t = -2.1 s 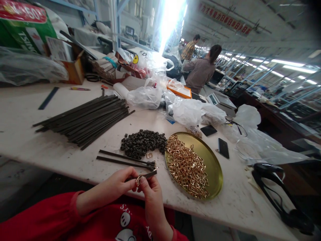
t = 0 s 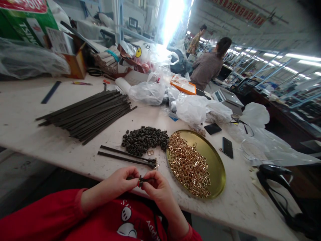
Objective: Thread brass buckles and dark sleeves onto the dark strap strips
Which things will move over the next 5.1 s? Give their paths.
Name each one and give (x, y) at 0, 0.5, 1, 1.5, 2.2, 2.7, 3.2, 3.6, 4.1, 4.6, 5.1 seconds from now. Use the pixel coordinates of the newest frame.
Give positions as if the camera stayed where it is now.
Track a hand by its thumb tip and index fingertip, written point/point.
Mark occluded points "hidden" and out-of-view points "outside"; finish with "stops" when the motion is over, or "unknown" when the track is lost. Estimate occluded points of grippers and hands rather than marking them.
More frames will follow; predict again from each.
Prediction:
dark strap strip: (140, 179) (137, 177) (139, 179) (139, 184) (138, 169) (136, 171) (142, 162) (141, 159) (140, 164) (141, 164) (141, 169)
brass buckle: (140, 180) (141, 177) (142, 176) (142, 186) hidden hidden hidden hidden hidden hidden (142, 171)
small dark sleeve: hidden hidden hidden hidden hidden (171, 148) (162, 149) (148, 160) (146, 163) (145, 164) (147, 170)
left hand: (140, 182)/(139, 183) (143, 179)/(140, 182) (140, 178)/(138, 180) (143, 186)/(148, 187) (144, 168)/(142, 171) (143, 172)/(141, 173) (144, 162)/(144, 164) (146, 157)/(146, 160) (144, 164)/(144, 167) (145, 163)/(145, 169) (141, 170)/(146, 160)
right hand: (142, 184)/(145, 181) (145, 179)/(145, 176) (147, 181)/(144, 176) (144, 177)/(144, 172) (167, 151)/(166, 150) (172, 148)/(170, 146) (162, 150)/(161, 150) (151, 159)/(151, 160) (149, 167)/(148, 166) (146, 166)/(147, 163) (150, 166)/(144, 162)

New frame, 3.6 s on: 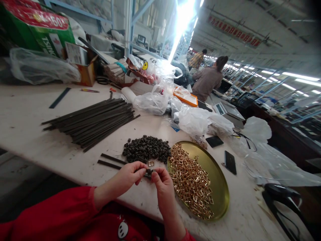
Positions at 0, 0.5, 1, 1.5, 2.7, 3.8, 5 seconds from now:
dark strap strip: (142, 171) (141, 178) (142, 178) (142, 184) (136, 197) (139, 214) (137, 215)
brass buckle: hidden hidden hidden (143, 185) (150, 199) (151, 213) (150, 218)
small dark sleeve: (150, 173) (148, 177) (147, 177) (148, 185) hidden (141, 213) (139, 215)
left hand: (148, 170)/(148, 173) (145, 177)/(145, 181) (147, 177)/(146, 182) (142, 184)/(148, 173) (141, 198)/(142, 201) (140, 212)/(136, 218) (138, 219)/(132, 235)
right hand: (153, 173)/(153, 173) (150, 182)/(150, 180) (148, 180)/(148, 176) (152, 180)/(146, 175) (141, 195)/(144, 196) (145, 208)/(144, 210) (144, 216)/(140, 205)

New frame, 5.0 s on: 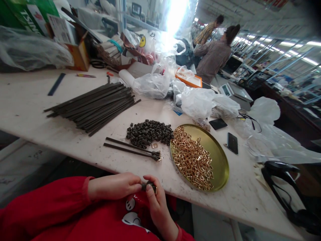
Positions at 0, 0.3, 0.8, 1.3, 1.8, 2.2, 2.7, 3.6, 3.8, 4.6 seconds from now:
dark strap strip: (142, 185) (143, 186) (139, 178) (117, 155) (131, 156) (142, 161) stops
brass buckle: (154, 189) (151, 192) (147, 181) (157, 166) hidden hidden hidden hidden hidden hidden
small dark sleeve: (144, 186) (145, 186) (142, 180) (152, 164) hidden hidden hidden hidden hidden hidden
dark strap strip: hidden hidden hidden hidden hidden (124, 111) (142, 158) (135, 156) (144, 155) (146, 158)
small dark sleeve: hidden hidden hidden hidden hidden hidden hidden (161, 140) (164, 144) (163, 153)
left hand: (143, 189)/(139, 201) (147, 190)/(143, 200) (139, 180)/(134, 189) (145, 163)/(143, 165) (120, 122)/(121, 124) (114, 121)/(117, 122) (140, 163)/(143, 164) (141, 153)/(144, 159) (144, 156)/(145, 158) (144, 159)/(143, 165)
right hand: (149, 187)/(145, 179) (146, 190)/(142, 181) (151, 177)/(147, 179) (158, 165)/(154, 166) (156, 158)/(158, 150) (162, 158)/(163, 151) (159, 147)/(156, 150) (164, 144)/(162, 142) (167, 145)/(167, 143) (166, 151)/(164, 153)

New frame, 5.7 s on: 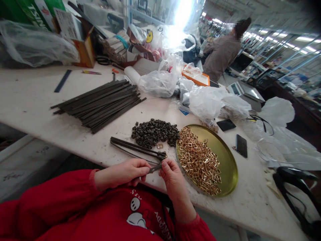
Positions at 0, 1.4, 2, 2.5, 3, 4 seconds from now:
dark strap strip: (150, 170) (145, 145) (151, 147) (152, 156) (152, 153) (157, 162)
brass buckle: (160, 145) hidden (154, 158) (155, 162) (156, 157) (152, 167)
left hand: (152, 170)/(149, 175) (140, 150)/(141, 154) (154, 155)/(150, 158) (154, 163)/(148, 167) (154, 159)/(150, 164) (151, 168)/(152, 171)
right hand: (163, 162)/(163, 163) (161, 147)/(160, 146) (154, 162)/(155, 151) (152, 164)/(155, 159) (155, 158)/(155, 154) (155, 165)/(154, 162)

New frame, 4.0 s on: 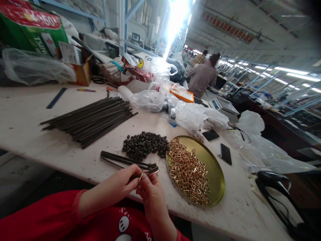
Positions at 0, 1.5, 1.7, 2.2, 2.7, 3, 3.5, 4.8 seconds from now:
dark strap strip: (146, 173) (142, 182) (136, 183) (136, 180) (137, 181) (137, 184) (136, 181) (129, 165)
brass buckle: (141, 177) (140, 181) (140, 185) (141, 182) (142, 179) (143, 182) (142, 181) hidden
left hand: (140, 178)/(141, 182) (140, 180)/(136, 189) (140, 184)/(137, 191) (139, 182)/(139, 188) (143, 182)/(139, 188) (140, 187)/(141, 190) (138, 184)/(139, 181) (133, 164)/(135, 169)
right hand: (144, 175)/(143, 173) (148, 186)/(143, 183) (145, 189)/(144, 190) (145, 182)/(141, 186) (145, 181)/(144, 182) (147, 186)/(143, 180) (148, 186)/(145, 178) (142, 158)/(142, 158)

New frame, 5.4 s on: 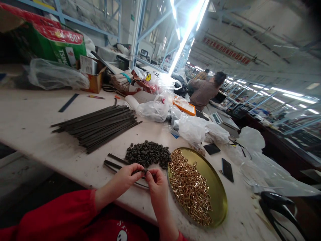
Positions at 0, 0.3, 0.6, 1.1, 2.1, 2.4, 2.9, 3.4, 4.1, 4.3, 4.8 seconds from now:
dark strap strip: (140, 171) (139, 174) (141, 175) (143, 179) (141, 184) (143, 183) (141, 191) (137, 195) (138, 209) (139, 207) (144, 204)
brass buckle: hidden hidden hidden hidden hidden (144, 184) (141, 190) (154, 191) (151, 208) (153, 207) (155, 204)
small dark sleeve: (146, 171) (145, 174) (146, 175) hidden hidden hidden hidden (142, 195) (140, 208) (141, 207) (145, 204)
left hand: (145, 172)/(146, 173) (143, 175)/(145, 176) (144, 177)/(146, 178) (141, 180)/(144, 182) (141, 186)/(144, 188) (141, 186)/(147, 176) (141, 194)/(147, 179) (140, 201)/(150, 192) (140, 207)/(143, 201) (141, 208)/(134, 222) (143, 204)/(139, 215)
right hand: (148, 173)/(147, 174) (146, 178)/(146, 179) (146, 180)/(147, 182) (148, 182)/(145, 177) (144, 188)/(142, 187) (150, 187)/(144, 186) (143, 195)/(142, 188) (150, 189)/(148, 191) (145, 204)/(143, 208) (147, 204)/(143, 205) (151, 202)/(145, 201)

